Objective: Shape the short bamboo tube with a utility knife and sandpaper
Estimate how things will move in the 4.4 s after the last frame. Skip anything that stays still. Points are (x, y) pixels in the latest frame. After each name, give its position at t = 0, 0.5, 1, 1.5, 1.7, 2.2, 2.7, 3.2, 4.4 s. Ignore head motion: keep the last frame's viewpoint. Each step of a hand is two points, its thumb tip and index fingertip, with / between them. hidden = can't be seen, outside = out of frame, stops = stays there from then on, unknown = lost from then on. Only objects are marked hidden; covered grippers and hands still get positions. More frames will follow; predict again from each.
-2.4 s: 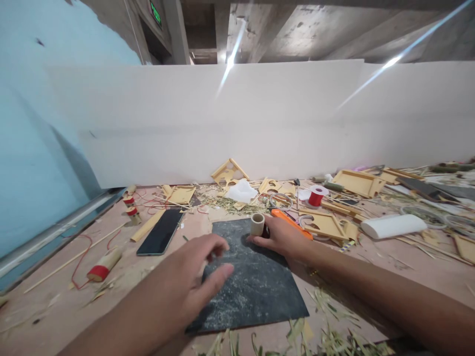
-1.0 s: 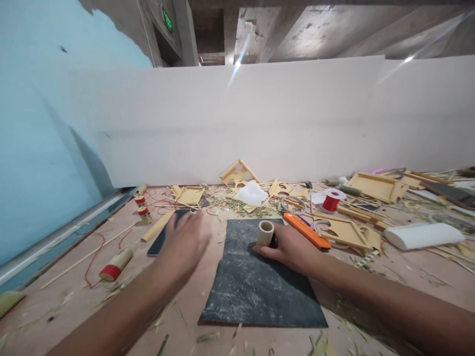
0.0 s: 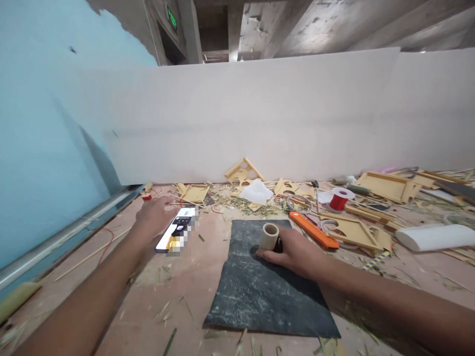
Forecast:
short bamboo tube: (269, 238) (269, 238) (269, 238) (270, 235) (265, 246) (281, 219) (276, 226) (282, 235) (289, 216)
left hand: (179, 205)/(174, 201) (183, 214)/(174, 209) (264, 307)/(252, 239) (269, 315)/(254, 241) (269, 314)/(252, 241) (271, 312)/(254, 241) (269, 314)/(257, 243) stops
right hand: (259, 252)/(269, 248) (259, 254)/(270, 250) (259, 254)/(267, 249) (260, 253)/(272, 249) (260, 252)/(270, 249) (270, 232)/(282, 234) (269, 238)/(278, 234) (272, 226)/(294, 231) (283, 223)/(291, 221)

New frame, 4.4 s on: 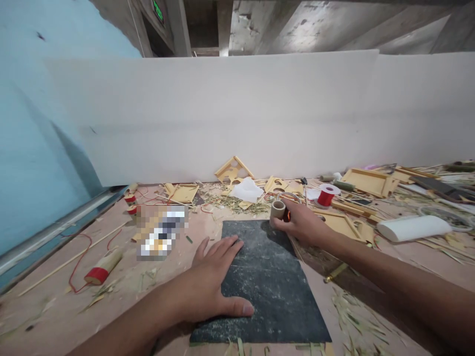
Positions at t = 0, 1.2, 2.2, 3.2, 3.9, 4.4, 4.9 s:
short bamboo tube: (278, 214) (257, 254) (254, 246) (251, 253) (244, 249) stops
dark sandpaper sheet: (258, 280) (227, 223) stops
left hand: (256, 316)/(245, 245) (255, 265)/(257, 238) (245, 266)/(242, 216) (259, 272)/(257, 246) (255, 263)/(248, 247) (256, 261)/(249, 247) (253, 257)/(247, 246)
right hand: (271, 221)/(279, 219) (251, 287)/(245, 258) (261, 274)/(252, 212) (257, 281)/(248, 229) (279, 209)/(284, 222) (285, 215)/(302, 219) (287, 206)/(296, 221)

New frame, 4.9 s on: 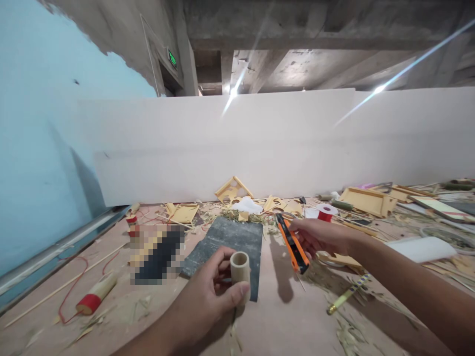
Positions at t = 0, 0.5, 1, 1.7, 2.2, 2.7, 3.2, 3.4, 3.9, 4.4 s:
short bamboo tube: (240, 272) (236, 268) (235, 269) (220, 265) (222, 270) (220, 276) (220, 262) (217, 264) (215, 262) (214, 258)
orange utility knife: (292, 244) (282, 242) (272, 239) (261, 254) (262, 274) (259, 273) (257, 264) (263, 247) (269, 265) (261, 263)
left hand: (250, 281)/(245, 269) (246, 274)/(241, 263) (246, 276)/(242, 265) (235, 274)/(232, 269) (253, 306)/(231, 275) (251, 299)/(232, 277) (245, 269)/(234, 266) (242, 264)/(230, 263) (237, 256)/(228, 263) (235, 254)/(228, 261)
right hand: (286, 227)/(295, 243) (273, 234)/(275, 241) (267, 231)/(274, 247) (271, 264)/(255, 245) (270, 291)/(270, 267) (270, 292)/(270, 266) (267, 267)/(263, 258) (269, 255)/(265, 253) (259, 249)/(268, 274) (259, 255)/(256, 272)

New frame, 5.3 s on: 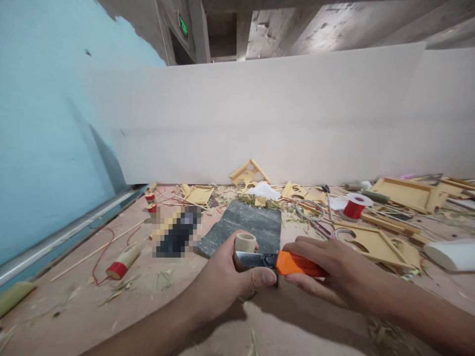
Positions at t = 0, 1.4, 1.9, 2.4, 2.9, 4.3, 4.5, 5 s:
orange utility knife: (293, 264) (288, 237) (284, 239) (291, 252) (290, 263) (292, 264) (305, 225) (292, 272)
left hand: (282, 274)/(257, 255) (268, 246)/(251, 258) (267, 246)/(250, 258) (279, 264)/(257, 254) (283, 264)/(262, 258) (283, 259)/(262, 262) (272, 245)/(253, 269) (294, 281)/(267, 263)
right hand: (288, 274)/(282, 260) (289, 247)/(293, 262) (289, 253)/(280, 257) (291, 265)/(289, 262) (290, 273)/(276, 245) (284, 269)/(274, 240) (293, 232)/(290, 216) (288, 284)/(269, 253)

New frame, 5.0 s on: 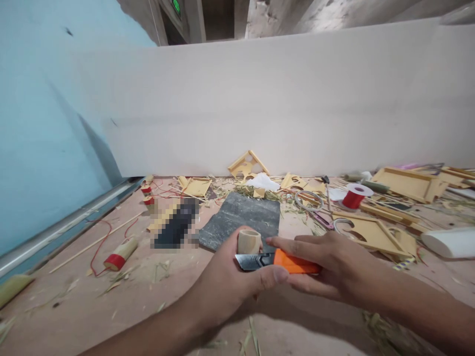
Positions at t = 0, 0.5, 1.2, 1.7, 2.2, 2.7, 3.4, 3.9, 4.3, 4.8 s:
orange utility knife: (289, 262) (309, 208) (286, 259) (290, 245) (289, 238) (288, 256) (290, 245) (289, 229) (291, 241) (286, 264)
left hand: (291, 271)/(265, 254) (273, 248)/(255, 261) (285, 264)/(262, 259) (280, 254)/(262, 260) (274, 242)/(257, 262) (284, 260)/(264, 256) (281, 255)/(261, 261) (274, 238)/(256, 263) (280, 257)/(259, 262) (284, 276)/(264, 249)
right hand: (285, 274)/(267, 244) (297, 212)/(298, 200) (279, 274)/(268, 249) (281, 254)/(272, 233) (280, 242)/(281, 228) (281, 266)/(271, 250) (281, 256)/(279, 245) (280, 238)/(279, 225) (281, 251)/(282, 244) (278, 280)/(279, 276)

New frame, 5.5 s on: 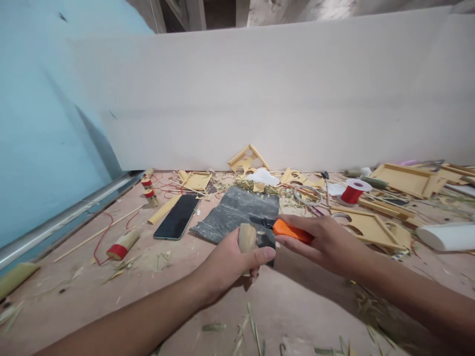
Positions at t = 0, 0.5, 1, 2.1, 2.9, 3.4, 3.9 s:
orange utility knife: (289, 231) (285, 248) (296, 216) (291, 224) (290, 217) (286, 246) (291, 220)
left hand: (280, 249)/(258, 246) (282, 254)/(262, 242) (273, 231)/(258, 246) (276, 239)/(258, 247) (270, 228)/(253, 246) (281, 245)/(263, 245) (272, 235)/(258, 249)
right hand: (278, 238)/(283, 237) (277, 258)/(273, 251) (284, 219)/(288, 214) (279, 232)/(281, 227) (279, 222)/(283, 220) (277, 257)/(275, 250) (281, 226)/(283, 219)

